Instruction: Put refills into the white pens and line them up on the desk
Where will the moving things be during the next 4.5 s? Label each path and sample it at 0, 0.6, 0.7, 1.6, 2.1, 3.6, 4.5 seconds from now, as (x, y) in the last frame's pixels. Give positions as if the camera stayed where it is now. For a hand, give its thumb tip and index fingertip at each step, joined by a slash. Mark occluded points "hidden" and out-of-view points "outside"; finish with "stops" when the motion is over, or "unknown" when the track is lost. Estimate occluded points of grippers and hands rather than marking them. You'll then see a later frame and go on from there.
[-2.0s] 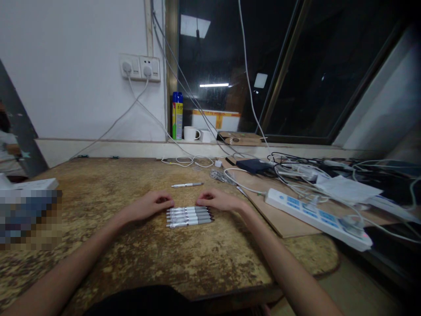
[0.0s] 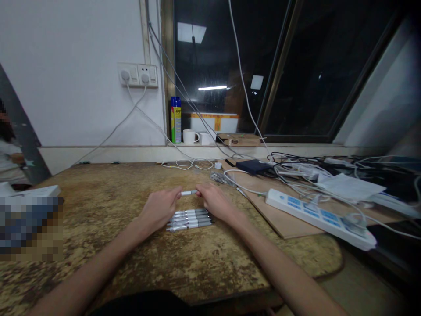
white pen with grey grip: (188, 193) (186, 192) (186, 192) (186, 192) (186, 192) (174, 184) (170, 182)
left hand: (178, 196)/(180, 197) (178, 193)/(178, 200) (179, 193)/(178, 201) (179, 194)/(181, 201) (179, 194)/(181, 199) (173, 185)/(179, 182) (169, 182)/(175, 180)
right hand: (202, 194)/(197, 197) (193, 192)/(192, 195) (192, 193)/(192, 193) (191, 192)/(189, 191) (191, 194)/(189, 189) (206, 176)/(203, 177) (211, 170)/(209, 180)

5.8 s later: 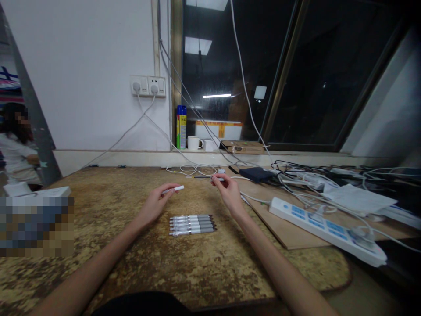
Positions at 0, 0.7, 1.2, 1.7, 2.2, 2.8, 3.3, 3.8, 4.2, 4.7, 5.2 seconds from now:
white pen with grey grip: (177, 189) (177, 189) (178, 189) (180, 188) (181, 189) (182, 190) (184, 192) (182, 191) (183, 191) (187, 193) (186, 195)
left hand: (176, 189)/(182, 187) (177, 189)/(182, 187) (178, 190)/(183, 187) (179, 189)/(184, 186) (180, 190)/(186, 187) (181, 192)/(187, 189) (182, 195)/(187, 191) (181, 193)/(185, 191) (182, 193)/(186, 191) (184, 195)/(190, 193) (184, 197)/(189, 193)
right hand: (213, 177)/(212, 177) (216, 175)/(212, 182) (219, 173)/(215, 185) (220, 173)/(216, 188) (218, 174)/(214, 190) (200, 188)/(199, 190) (201, 188)/(201, 191) (209, 182)/(208, 182) (207, 184)/(206, 183) (196, 192)/(195, 191) (200, 190)/(197, 188)

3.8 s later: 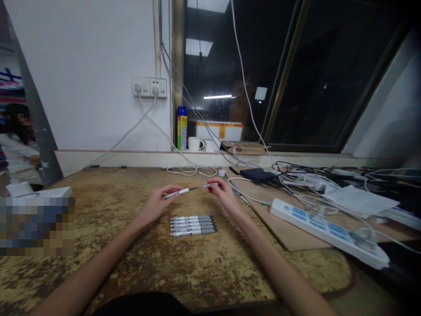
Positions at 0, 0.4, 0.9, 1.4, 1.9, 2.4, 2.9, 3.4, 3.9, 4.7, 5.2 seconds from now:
white pen with grey grip: (183, 191) (184, 192) (188, 194) (187, 195) (187, 195) (187, 196) (188, 197) (185, 195) (185, 198) (218, 191) (220, 190)
left hand: (182, 193)/(186, 191) (183, 194)/(187, 192) (185, 196)/(190, 194) (185, 198)/(190, 194) (185, 197)/(190, 194) (185, 198)/(190, 194) (186, 200)/(191, 197) (185, 196)/(185, 193) (190, 197)/(194, 198) (180, 191)/(186, 195) (179, 192)/(183, 196)
right hand: (210, 183)/(208, 182) (208, 185)/(206, 184) (197, 193)/(196, 191) (201, 191)/(198, 189) (201, 189)/(197, 193) (201, 191)/(197, 192) (201, 193)/(196, 189) (198, 196)/(193, 196) (197, 188)/(192, 191) (230, 170)/(229, 176) (233, 171)/(234, 174)

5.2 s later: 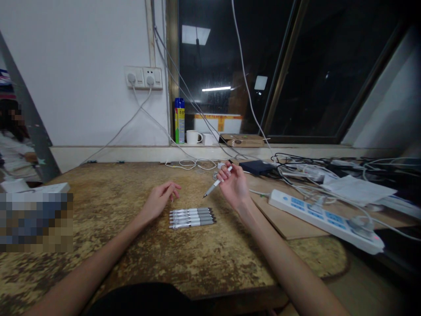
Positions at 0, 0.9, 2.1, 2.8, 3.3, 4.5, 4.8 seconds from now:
white pen with grey grip: (218, 183) (219, 179) (219, 179) (220, 179) (218, 180) (188, 193) (189, 206)
left hand: (176, 185)/(181, 190) (178, 186)/(183, 191) (179, 187)/(183, 192) (179, 188)/(183, 193) (178, 188)/(183, 193) (180, 195)/(180, 195) (175, 208)/(176, 209)
right hand: (231, 163)/(232, 166) (233, 160)/(232, 164) (233, 160)/(232, 163) (234, 160)/(232, 163) (232, 161)/(230, 163) (201, 194)/(201, 195) (201, 204)/(200, 207)

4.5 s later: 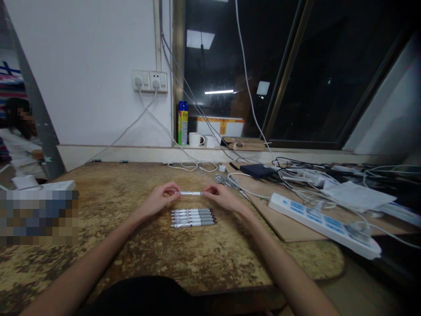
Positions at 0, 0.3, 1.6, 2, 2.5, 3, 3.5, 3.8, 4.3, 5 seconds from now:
white pen with grey grip: (190, 193) (191, 206) (191, 212) (186, 194) (185, 187) stops
white pen with grey grip: (192, 210) (192, 210) (190, 211) (186, 195) (186, 189) stops
white pen with grey grip: (193, 213) (193, 213) (190, 214) (186, 198) (186, 191) stops
white pen with grey grip: (193, 217) (193, 217) (191, 217) (186, 201) (186, 194) stops
white pen with grey grip: (193, 220) (193, 220) (191, 221) (186, 203) (186, 196) stops
white pen with grey grip: (194, 225) (194, 225) (190, 222) (186, 206) (187, 199) stops
left hand: (182, 195)/(182, 195) (178, 207)/(179, 208) (174, 196)/(172, 190) (176, 181)/(181, 181) (176, 178)/(180, 179) (167, 186)/(172, 184) (165, 191)/(170, 196) stops
right hand: (203, 195)/(203, 195) (202, 204)/(202, 208) (205, 200)/(207, 191) (202, 187)/(201, 179) (201, 182)/(199, 177) (212, 183)/(207, 184) (211, 190)/(205, 191) (211, 190)/(205, 192) (211, 190)/(205, 192) (207, 190)/(203, 192)

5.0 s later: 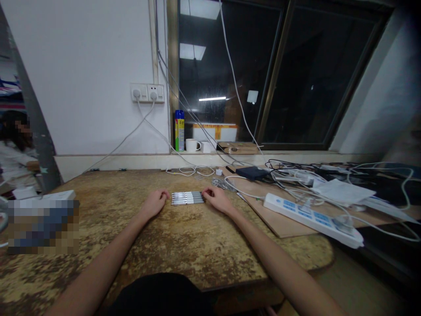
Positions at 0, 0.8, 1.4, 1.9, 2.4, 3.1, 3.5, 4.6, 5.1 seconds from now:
left hand: (166, 195)/(170, 199) (179, 197)/(184, 201) (186, 204)/(189, 204) (189, 206)/(190, 204) (156, 185)/(158, 184) (110, 190)/(95, 187) (178, 189)/(181, 183) (187, 199)/(190, 200) (187, 195)/(188, 200)
right hand: (205, 194)/(202, 196) (203, 204)/(201, 202) (203, 206)/(201, 205) (199, 203)/(198, 203) (200, 193)/(200, 197) (200, 193)/(201, 198) (197, 193)/(198, 198) (199, 199)/(196, 203) (200, 197)/(196, 199)

